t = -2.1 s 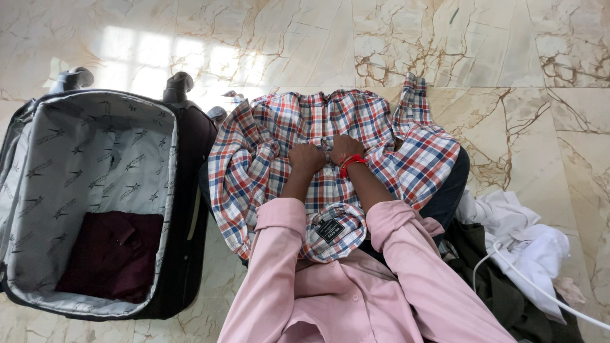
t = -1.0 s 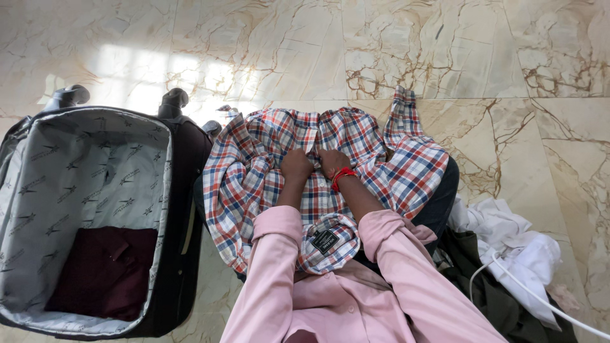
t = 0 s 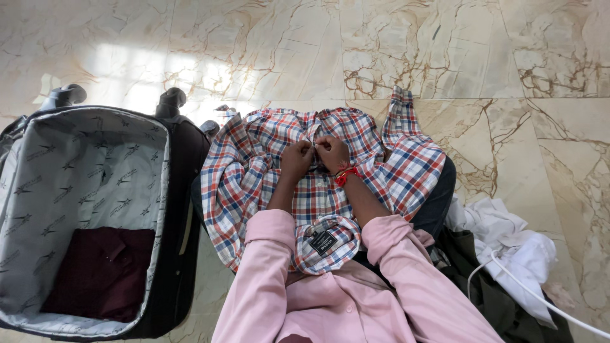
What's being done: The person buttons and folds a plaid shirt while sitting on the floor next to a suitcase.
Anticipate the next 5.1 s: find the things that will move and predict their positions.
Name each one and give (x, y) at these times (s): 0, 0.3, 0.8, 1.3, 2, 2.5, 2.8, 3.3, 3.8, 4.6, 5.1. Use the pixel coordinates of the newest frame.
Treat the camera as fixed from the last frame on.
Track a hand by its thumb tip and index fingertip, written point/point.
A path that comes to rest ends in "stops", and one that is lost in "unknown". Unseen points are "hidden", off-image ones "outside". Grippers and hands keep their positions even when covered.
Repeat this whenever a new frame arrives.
left hand: (312, 147)/(310, 145) (306, 145)/(304, 142) (309, 145)/(304, 142) (309, 148)/(308, 144) (310, 153)/(310, 149) (309, 151)/(312, 147) (309, 149)/(311, 147) (313, 152)/(308, 152) (312, 157)/(300, 134) (229, 257)/(227, 219) (223, 254)/(220, 244)
right hand: (317, 144)/(318, 142) (319, 144)/(321, 141) (313, 147)/(313, 144) (315, 147)/(314, 145) (314, 149)/(316, 142) (318, 147)/(318, 137) (319, 146)/(318, 136) (318, 146)/(316, 138) (322, 152)/(322, 128) (409, 257)/(391, 208) (422, 211)/(412, 199)

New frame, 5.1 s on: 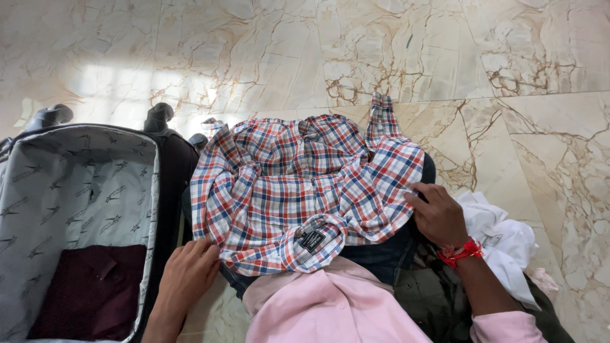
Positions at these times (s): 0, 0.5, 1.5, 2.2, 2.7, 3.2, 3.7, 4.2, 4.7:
plaid shirt: (303, 191) (284, 171) (308, 185) (288, 68) (298, 48) (298, 83) (296, 83) (296, 82) (298, 76)
left hand: (220, 262)/(216, 252) (256, 224)/(246, 200) (220, 258)/(216, 241) (145, 1)/(143, 1) (201, 114)/(201, 112) (226, 150)/(226, 147) (227, 155)/(225, 151) (227, 153)/(222, 151) (219, 145)/(214, 143)
right hand: (413, 206)/(403, 195) (396, 106)/(384, 103) (451, 180)/(443, 177) outside (400, 87)/(394, 82) (388, 128)/(386, 124) stops

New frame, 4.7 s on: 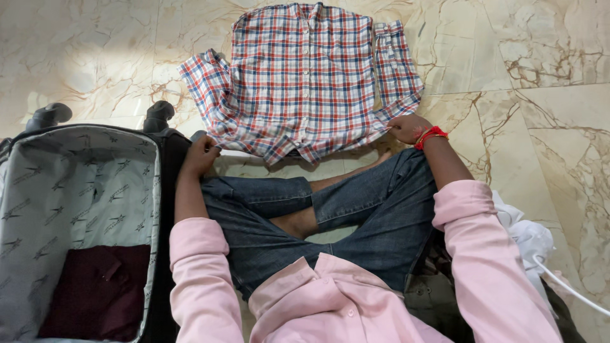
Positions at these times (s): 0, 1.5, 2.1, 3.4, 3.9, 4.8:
plaid shirt: (303, 81) (197, 173) (319, 73) (306, 94) (314, 85) (302, 89)
left hand: (224, 149)/(220, 147) (132, 97)/(121, 86) (344, 98)/(339, 76) (226, 128)/(233, 126) (236, 118)/(237, 105) (216, 140)/(219, 132)
right hand: (390, 130)/(389, 127) (291, 232)/(291, 229) (418, 119)/(419, 126) (342, 171)/(327, 155) (322, 166)/(323, 150) (373, 143)/(363, 133)

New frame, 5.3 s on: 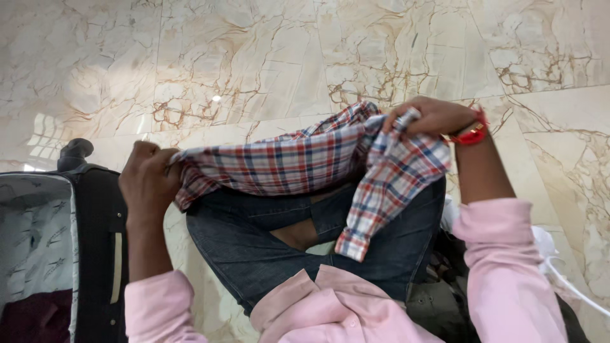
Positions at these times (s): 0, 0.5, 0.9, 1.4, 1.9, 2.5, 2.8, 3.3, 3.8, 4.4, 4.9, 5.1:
plaid shirt: (295, 160) (255, 22) (267, 68) (285, 95) (286, 151) (283, 155) (286, 157) (295, 174) (296, 183) (298, 183) (306, 182) (301, 167)
left hand: (178, 161)/(177, 155) outside (198, 124)/(195, 121) (206, 147)/(202, 145) (206, 195)/(193, 188) (271, 186)/(262, 165) (275, 192)/(267, 171) (275, 192)/(265, 177) (266, 183)/(258, 167) (256, 177)/(243, 153) (259, 171)/(238, 151) (263, 166)/(241, 148)
right hand: (402, 135)/(386, 133) outside (374, 135)/(359, 130) (390, 150)/(373, 149) (350, 145)/(345, 138) (345, 75)/(360, 61) (340, 79)/(363, 59) (353, 131)/(350, 137) (304, 158)/(305, 149) (336, 233)/(339, 239) (381, 27)/(393, 7) (366, 77)/(373, 46)

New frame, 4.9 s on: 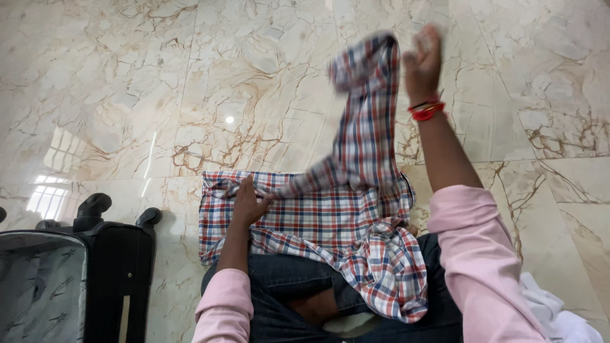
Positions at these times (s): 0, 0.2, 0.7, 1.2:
plaid shirt: (319, 214) (314, 197) (312, 183) (310, 178)
left hand: (273, 199)/(253, 177) (277, 194)/(256, 174) (284, 192)/(264, 174) (287, 180)/(265, 161)
right hand: (402, 66)/(415, 49) (385, 113)/(393, 84) (362, 194)/(365, 172) (359, 179)/(368, 154)

